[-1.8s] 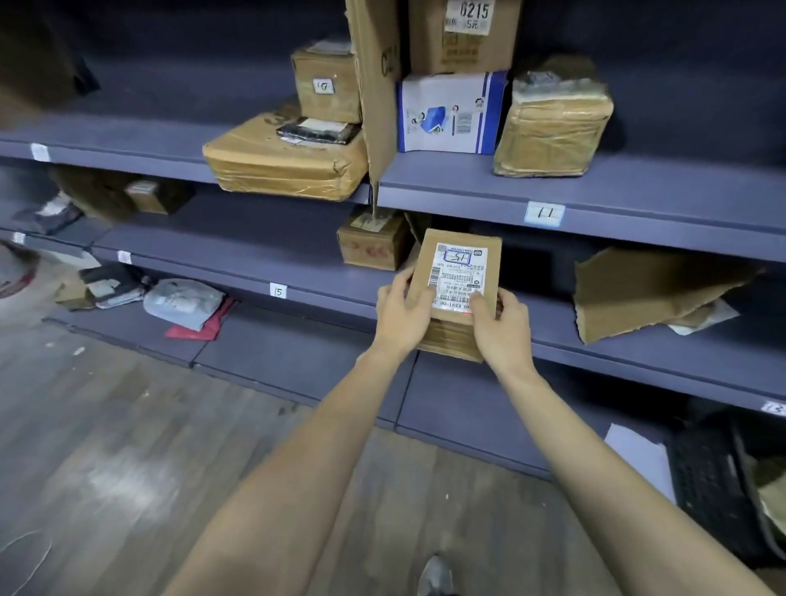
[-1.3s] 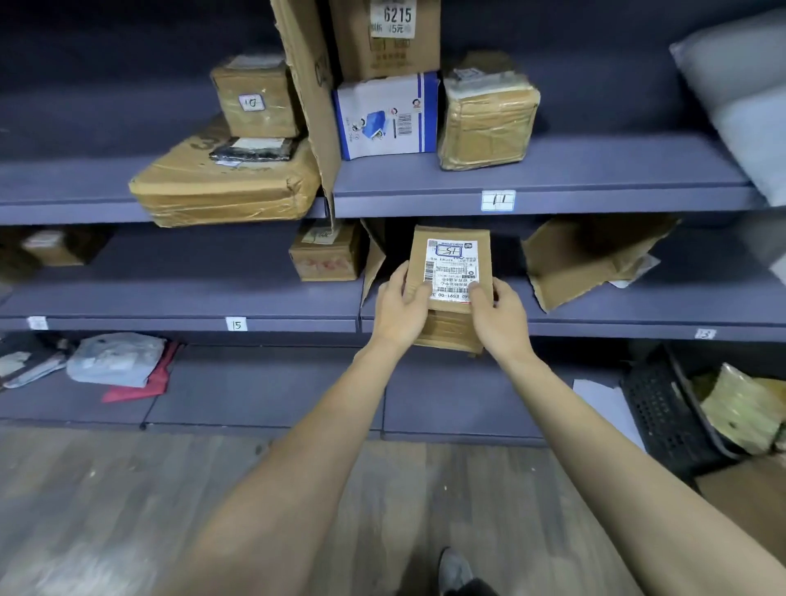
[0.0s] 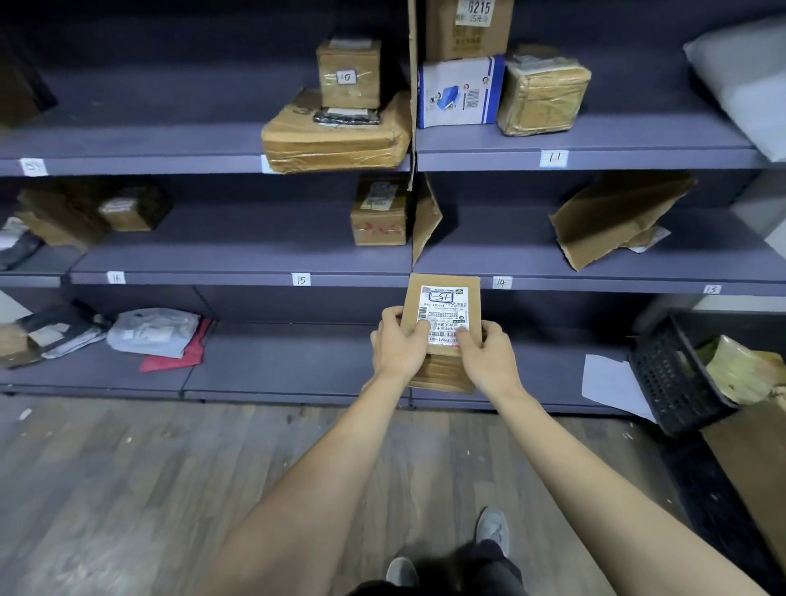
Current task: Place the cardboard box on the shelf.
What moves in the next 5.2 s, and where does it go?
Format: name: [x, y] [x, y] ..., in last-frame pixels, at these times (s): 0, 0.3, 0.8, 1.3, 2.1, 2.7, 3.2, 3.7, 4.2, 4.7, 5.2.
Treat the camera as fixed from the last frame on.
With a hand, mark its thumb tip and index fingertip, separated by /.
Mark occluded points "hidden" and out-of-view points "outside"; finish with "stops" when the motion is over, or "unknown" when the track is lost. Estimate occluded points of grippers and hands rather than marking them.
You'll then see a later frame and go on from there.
brown cardboard box with white barcode label: [442, 328] [425, 312] [374, 294] [334, 262] [331, 239] [346, 207] [343, 209] [339, 221] [339, 221] [339, 221] hidden
left hand: [426, 324]/[412, 314] [406, 308]/[391, 300] [348, 296]/[335, 281] [305, 251]/[294, 244] [303, 228]/[302, 228] [315, 207]/[310, 202] [304, 216]/[298, 216] [320, 259]/[325, 245] [424, 326]/[438, 310] [728, 416]/[741, 395] outside
right hand: [460, 327]/[468, 323] [443, 310]/[450, 306] [384, 293]/[393, 285] [333, 247]/[347, 245] [318, 226]/[329, 227] [338, 202]/[352, 206] [332, 223]/[348, 221] [337, 253]/[355, 244] [448, 329]/[475, 326] outside outside

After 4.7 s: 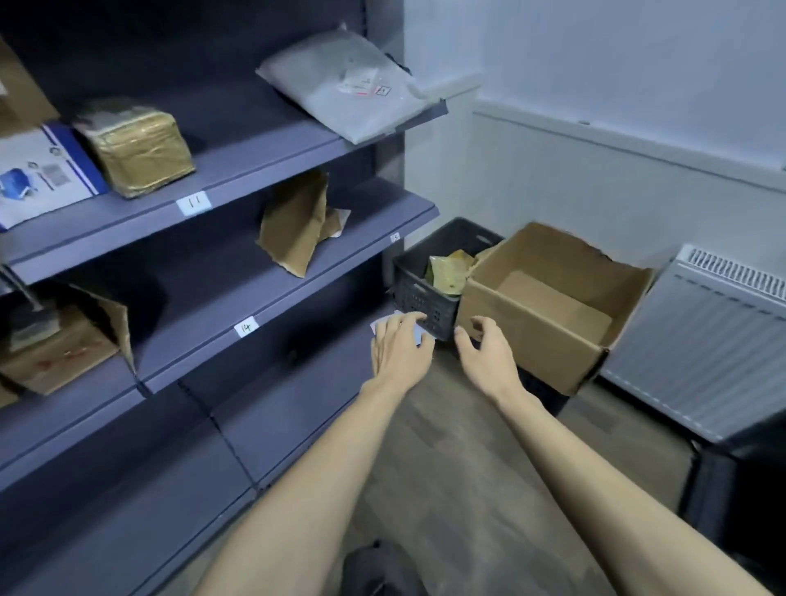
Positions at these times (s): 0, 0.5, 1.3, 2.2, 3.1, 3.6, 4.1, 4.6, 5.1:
small cardboard box with white and yellowish label: [486, 256] [486, 256] [486, 256] [488, 260] [493, 173] [502, 107] [515, 96] stops
left hand: [423, 334]/[423, 313] [468, 240]/[466, 238] [483, 208]/[479, 210] [480, 256]/[475, 261] [483, 176]/[476, 176] [482, 108]/[484, 121] [512, 88]/[511, 103] [490, 97]/[490, 91] [496, 98]/[485, 102]
right hand: [458, 328]/[471, 318] [490, 243]/[496, 244] [501, 206]/[503, 211] [483, 247]/[492, 246] [503, 174]/[510, 178] [510, 91]/[504, 103] [525, 83]/[527, 86] [530, 95]/[536, 102] [523, 94]/[528, 94]

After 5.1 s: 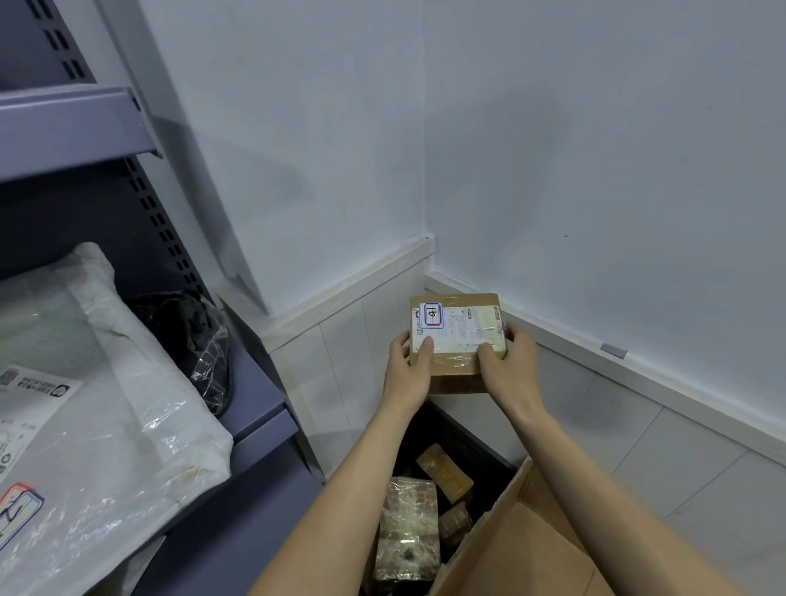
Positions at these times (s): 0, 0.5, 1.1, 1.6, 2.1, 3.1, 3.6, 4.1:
small cardboard box with white and yellowish label: [457, 340] [453, 351] [452, 365] [446, 355] [438, 443] hidden hidden hidden
left hand: [429, 339]/[413, 331] [434, 358]/[393, 334] [438, 356]/[417, 357] [434, 365]/[410, 342] [419, 469]/[384, 437] unknown
right hand: [481, 342]/[493, 325] [484, 340]/[481, 308] [482, 340]/[510, 324] [463, 354]/[489, 350] [468, 452]/[486, 428] unknown

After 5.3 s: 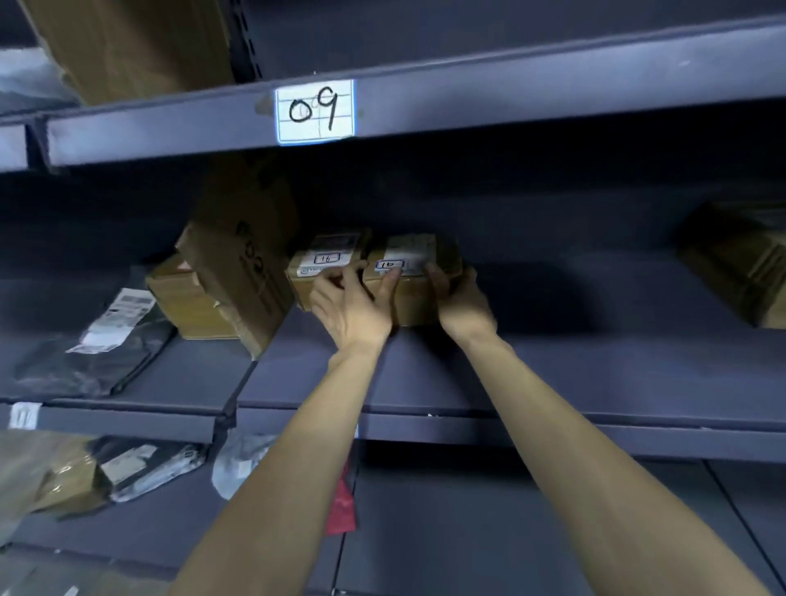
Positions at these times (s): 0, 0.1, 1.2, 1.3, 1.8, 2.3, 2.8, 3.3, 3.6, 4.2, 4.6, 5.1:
left hand: [395, 268]/[360, 272] [388, 261]/[358, 264] outside unknown
right hand: [430, 261]/[453, 269] [422, 254]/[447, 261] outside unknown

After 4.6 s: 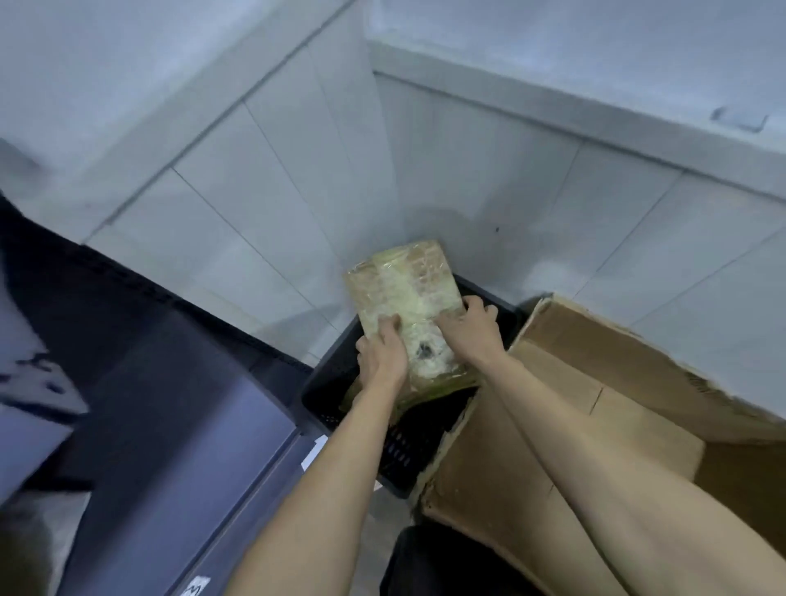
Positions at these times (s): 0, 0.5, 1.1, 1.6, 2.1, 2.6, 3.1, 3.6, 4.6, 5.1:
large cardboard box wrapped in shiny tape: [410, 320] [444, 181] [365, 176] [382, 213] [346, 172] [329, 201] [370, 214] [393, 187] outside hidden
left hand: [381, 313]/[389, 324] [415, 147]/[419, 171] outside [292, 169]/[298, 155] [208, 131]/[187, 81] [233, 83]/[174, 107] [220, 137]/[238, 122] [258, 133]/[249, 115] outside unknown
right hand: [439, 316]/[463, 301] [497, 181]/[524, 135] [415, 126]/[397, 43] [293, 267]/[313, 161] [352, 133]/[394, 134] [201, 80]/[196, 173] [436, 135]/[457, 155] [467, 143]/[486, 147] outside unknown

